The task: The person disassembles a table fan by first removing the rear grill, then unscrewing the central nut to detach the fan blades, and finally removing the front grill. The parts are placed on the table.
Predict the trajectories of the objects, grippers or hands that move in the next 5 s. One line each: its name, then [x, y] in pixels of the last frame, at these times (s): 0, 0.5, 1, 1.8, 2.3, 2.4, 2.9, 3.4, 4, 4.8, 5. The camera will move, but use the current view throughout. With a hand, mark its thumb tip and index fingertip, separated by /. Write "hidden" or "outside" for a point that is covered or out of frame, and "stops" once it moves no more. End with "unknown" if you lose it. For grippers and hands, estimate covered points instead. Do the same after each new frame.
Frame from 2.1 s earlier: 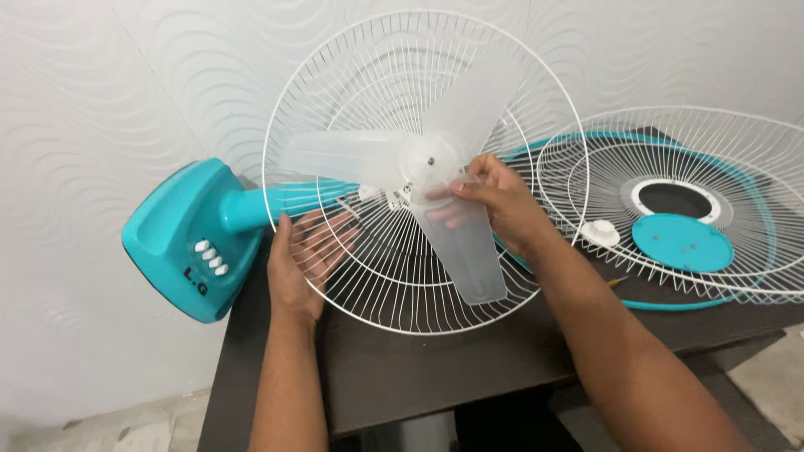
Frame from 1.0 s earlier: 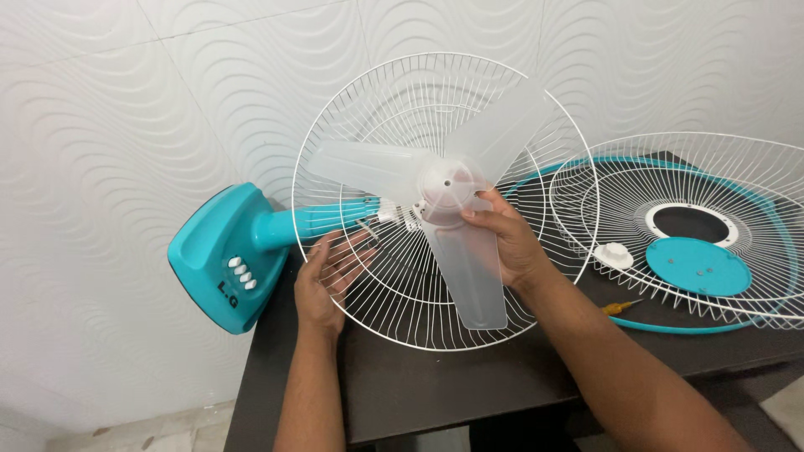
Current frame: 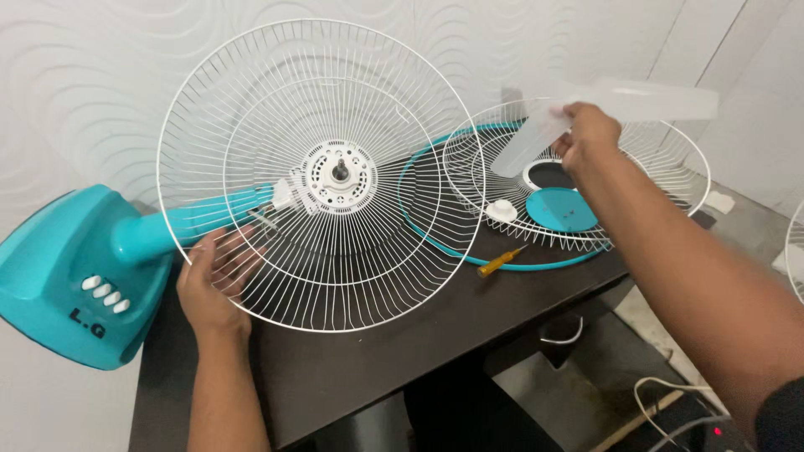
translucent three-blade fan propeller: [583, 110] [552, 165] [540, 155] stops
white wire rear fan grill: [327, 176] [332, 182] [326, 177] [343, 170] [343, 170] [343, 170] [343, 170] [343, 170] [344, 173] [350, 190] [353, 193]
white plastic grill lock nut: [339, 175] [339, 175] [339, 175] [331, 168] [331, 180] [327, 178] [317, 173] [327, 175] [348, 172] [347, 188] [350, 192]
left hand: [208, 246]/[227, 234] [202, 247]/[228, 232] [200, 263]/[199, 265] outside outside outside outside [290, 333]/[249, 327] [304, 316]/[252, 292] [287, 323]/[245, 299] [287, 327]/[246, 299]
right hand: [570, 104]/[568, 104] [542, 142]/[536, 147] [369, 189]/[383, 135] [339, 191]/[337, 164] [349, 194]/[343, 175] [348, 194]/[342, 175] [347, 197]/[342, 184] [342, 214]/[338, 200] [352, 227]/[350, 213] [360, 220]/[348, 168] [349, 216]/[336, 181]

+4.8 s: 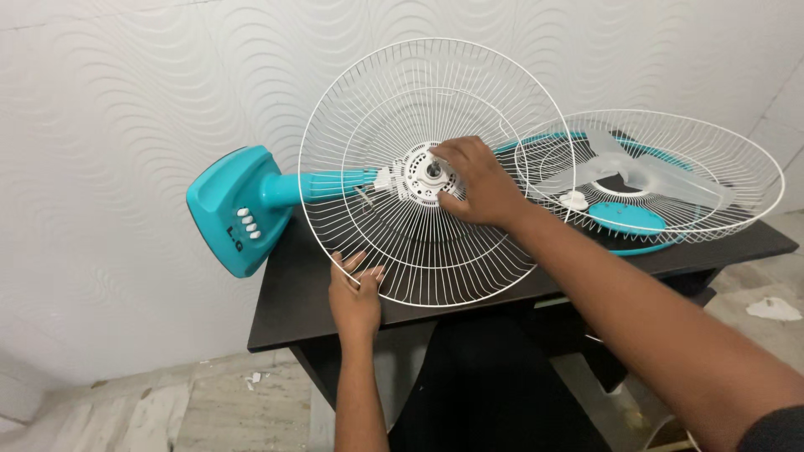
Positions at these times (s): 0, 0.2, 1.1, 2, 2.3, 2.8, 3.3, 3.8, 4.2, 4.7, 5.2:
right hand: [440, 197]/[438, 153] [432, 194]/[425, 164] [421, 186]/[430, 167] [420, 168]/[456, 154] [417, 167]/[450, 163] [417, 169]/[445, 162] [425, 188]/[441, 163] [439, 201]/[419, 178] [409, 179]/[424, 178] [424, 181]/[447, 152] [433, 197]/[436, 157]

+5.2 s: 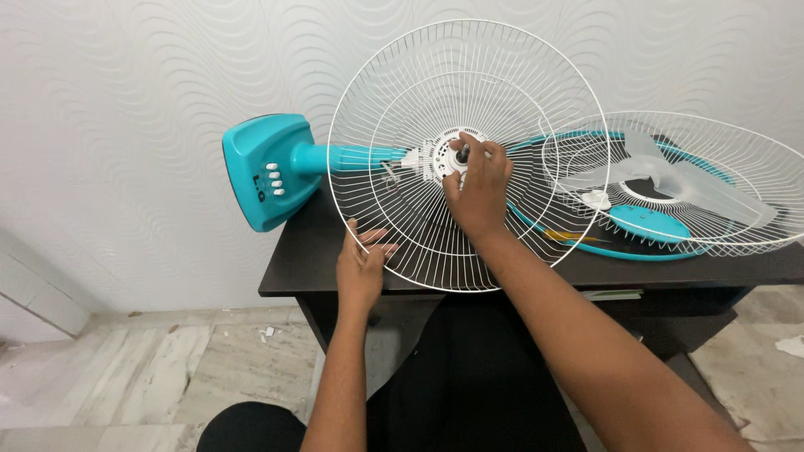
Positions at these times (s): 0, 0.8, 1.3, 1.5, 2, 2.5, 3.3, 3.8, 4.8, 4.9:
right hand: [455, 175]/[463, 135] [461, 175]/[462, 137] [460, 162]/[470, 133] [442, 162]/[473, 138] [461, 172]/[477, 132] [459, 162]/[475, 149] [469, 171]/[480, 143] [466, 159]/[485, 151] [474, 166]/[484, 156] [471, 170]/[484, 159]

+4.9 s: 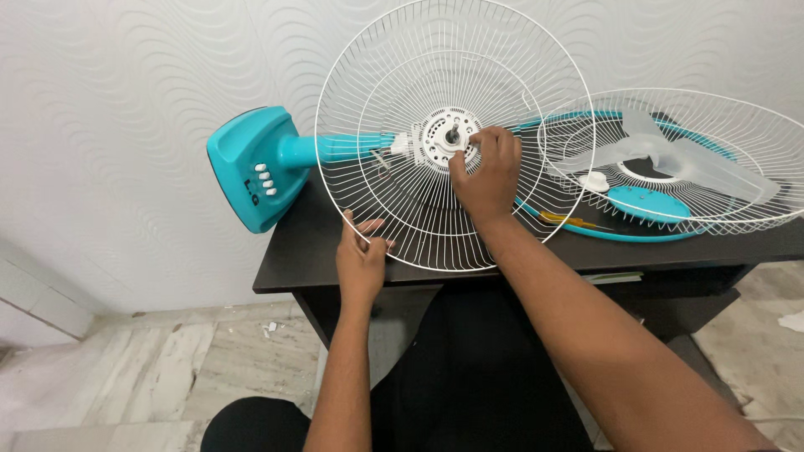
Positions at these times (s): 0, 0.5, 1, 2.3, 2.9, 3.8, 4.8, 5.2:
right hand: [462, 156]/[475, 145] [458, 147]/[475, 145] [450, 154]/[476, 134] [471, 138]/[481, 141] [434, 143]/[474, 128] [436, 154]/[477, 140] [448, 223]/[459, 205] [507, 267]/[528, 247]

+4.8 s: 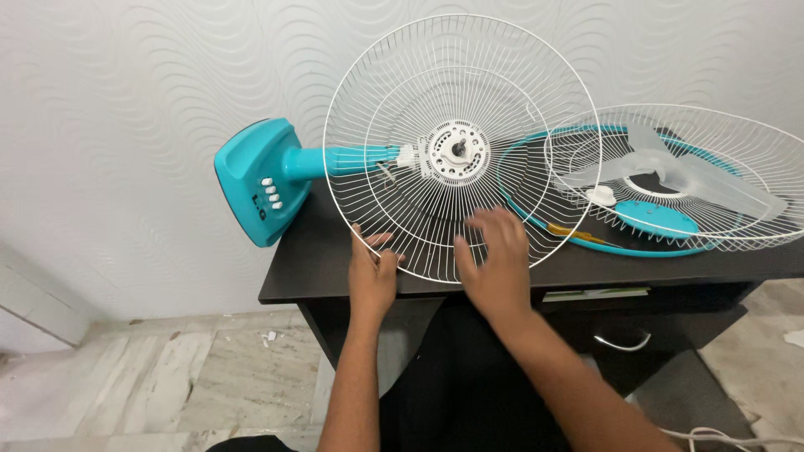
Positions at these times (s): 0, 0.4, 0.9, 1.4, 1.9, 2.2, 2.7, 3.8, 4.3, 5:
teal table fan body: [290, 171] [290, 171] [292, 182] [293, 195] [287, 199] [287, 203] [282, 202] hidden hidden hidden
left hand: [386, 254]/[355, 223] [389, 251]/[356, 224] [394, 241]/[364, 219] [395, 232]/[384, 222] [386, 238]/[365, 224] [428, 125]/[405, 99] [437, 143]/[441, 77] [435, 152]/[451, 141] [436, 154]/[451, 126] [425, 151]/[434, 141]
right hand: [460, 243]/[471, 225] [519, 287]/[540, 267] [508, 273]/[530, 244] [522, 269]/[547, 234] [462, 254]/[506, 214] [449, 220]/[481, 175] [447, 221]/[477, 182] unknown

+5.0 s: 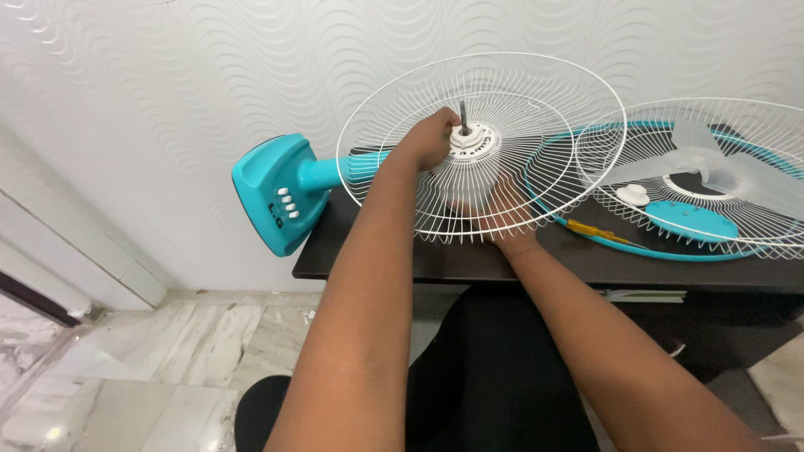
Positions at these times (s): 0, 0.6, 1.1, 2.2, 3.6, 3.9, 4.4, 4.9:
left hand: [445, 141]/[454, 131] [445, 148]/[456, 138] [448, 149]/[468, 124] [446, 149]/[458, 129] [442, 144]/[458, 128] [449, 138]/[469, 124] [467, 139]/[474, 117] [476, 114]/[465, 130]

